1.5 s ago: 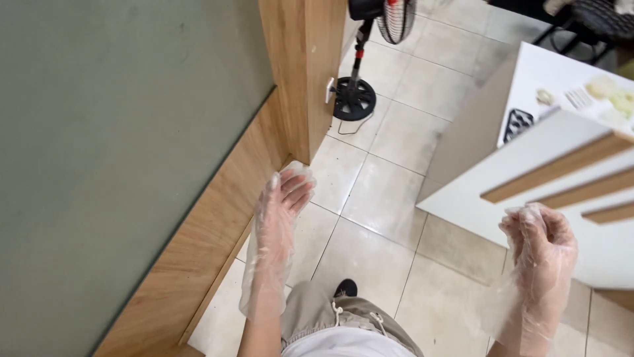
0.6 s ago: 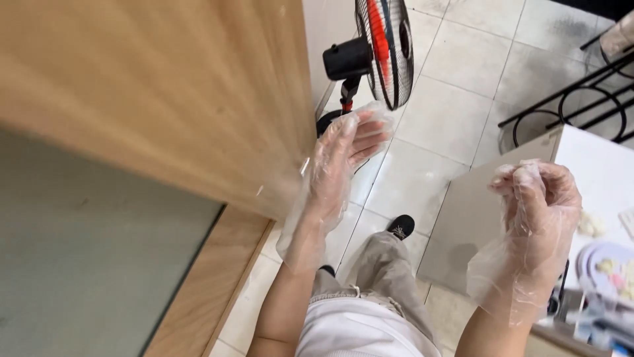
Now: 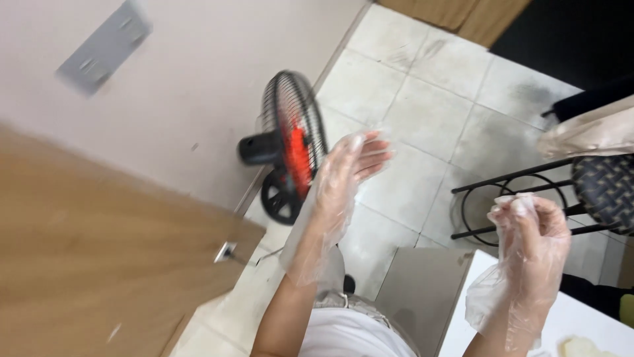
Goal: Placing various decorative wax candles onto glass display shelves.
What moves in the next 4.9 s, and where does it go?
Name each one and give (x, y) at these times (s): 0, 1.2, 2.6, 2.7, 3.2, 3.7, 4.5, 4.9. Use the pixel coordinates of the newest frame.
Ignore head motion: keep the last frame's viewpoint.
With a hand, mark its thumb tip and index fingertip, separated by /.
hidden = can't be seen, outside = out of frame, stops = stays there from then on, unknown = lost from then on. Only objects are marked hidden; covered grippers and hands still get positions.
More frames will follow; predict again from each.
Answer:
left hand: (354, 137)/(377, 134) outside outside outside outside outside outside outside
right hand: (523, 205)/(528, 205) outside outside outside outside outside outside outside

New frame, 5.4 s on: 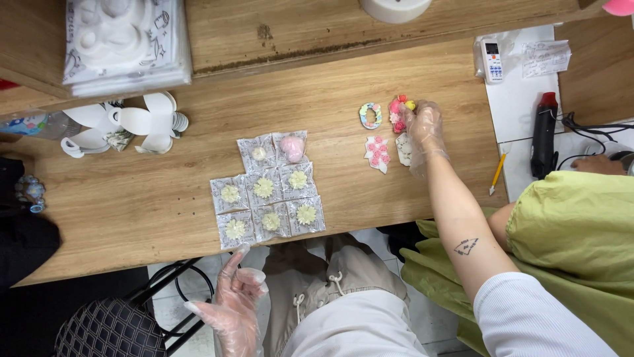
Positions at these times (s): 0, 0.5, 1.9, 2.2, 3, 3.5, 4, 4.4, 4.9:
pink and yellow flower candle: (400, 112) (400, 97) outside outside outside outside outside outside outside
left hand: (182, 307)/(244, 253) (207, 268)/(262, 232) outside outside outside outside outside outside outside
right hand: (402, 106)/(415, 104) (405, 87)/(414, 92) outside outside outside outside outside outside outside

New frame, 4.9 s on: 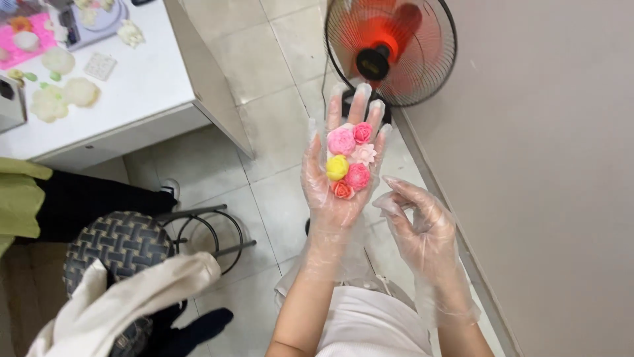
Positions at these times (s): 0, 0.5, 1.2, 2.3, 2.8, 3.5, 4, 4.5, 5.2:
pink and yellow flower candle: (350, 159) outside outside outside outside outside outside outside outside
left hand: (311, 133)/(336, 89) outside outside outside outside outside outside outside outside
right hand: (381, 211)/(388, 183) (307, 22)/(306, 2) outside outside outside outside outside outside outside

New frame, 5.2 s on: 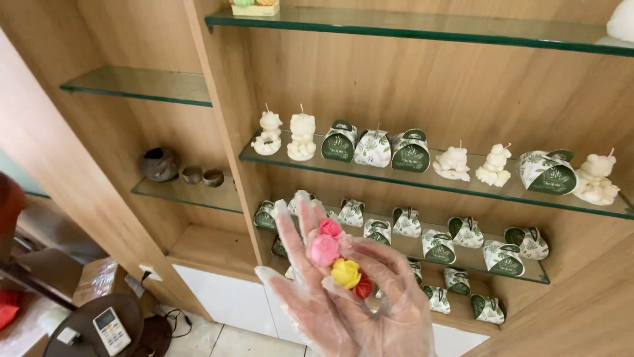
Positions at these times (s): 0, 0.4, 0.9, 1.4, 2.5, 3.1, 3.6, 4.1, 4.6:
pink and yellow flower candle: (337, 258) (322, 83) outside outside (301, 5) (298, 2) outside (292, 2) (292, 2)
left hand: (257, 280)/(281, 214) (241, 179)/(274, 143) (237, 165)/(267, 145) (250, 165)/(277, 145) (266, 180)/(287, 160) (221, 188)/(252, 169) (199, 191)/(238, 174) (205, 192)/(242, 175) (206, 188)/(239, 169)
right hand: (324, 291)/(344, 255) (315, 93)/(328, 72) outside outside (304, 24)/outside (294, 19)/outside (267, 11)/outside outside (230, 10)/outside

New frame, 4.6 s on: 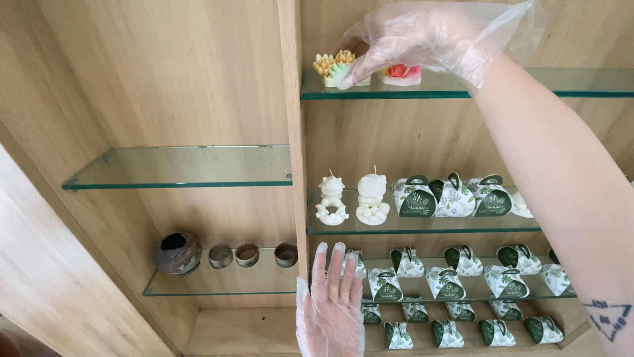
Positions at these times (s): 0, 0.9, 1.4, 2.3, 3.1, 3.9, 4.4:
left hand: (305, 289)/(322, 253) (382, 290)/(410, 268) outside outside outside outside outside
right hand: (345, 89)/(346, 49) (599, 155)/(590, 131) unknown

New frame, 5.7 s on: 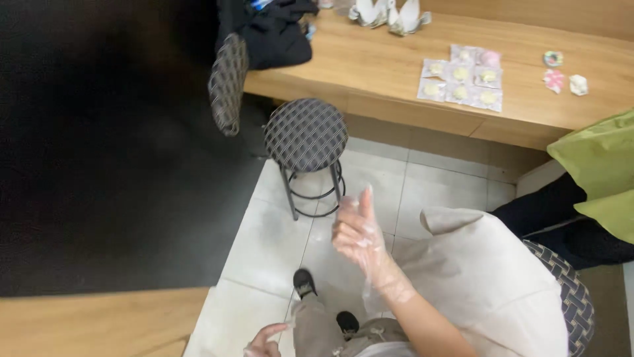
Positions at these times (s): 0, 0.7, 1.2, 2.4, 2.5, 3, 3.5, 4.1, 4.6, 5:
left hand: (254, 320)/(282, 311) (356, 78)/(382, 124) (472, 49)/(480, 104) outside/(546, 39) outside/(554, 39) outside/(536, 38) outside/(548, 37) (537, 6)/(538, 48) (545, 13)/(545, 57) (550, 13)/(547, 59)
right hand: (369, 186)/(360, 200) (513, 107)/(495, 94) (598, 77)/(586, 67) (610, 21)/(612, 33) (596, 19)/(609, 28) (607, 59)/(620, 62) (592, 67)/(611, 67) (589, 63)/(609, 63) (591, 64)/(606, 67) (593, 60)/(611, 62)

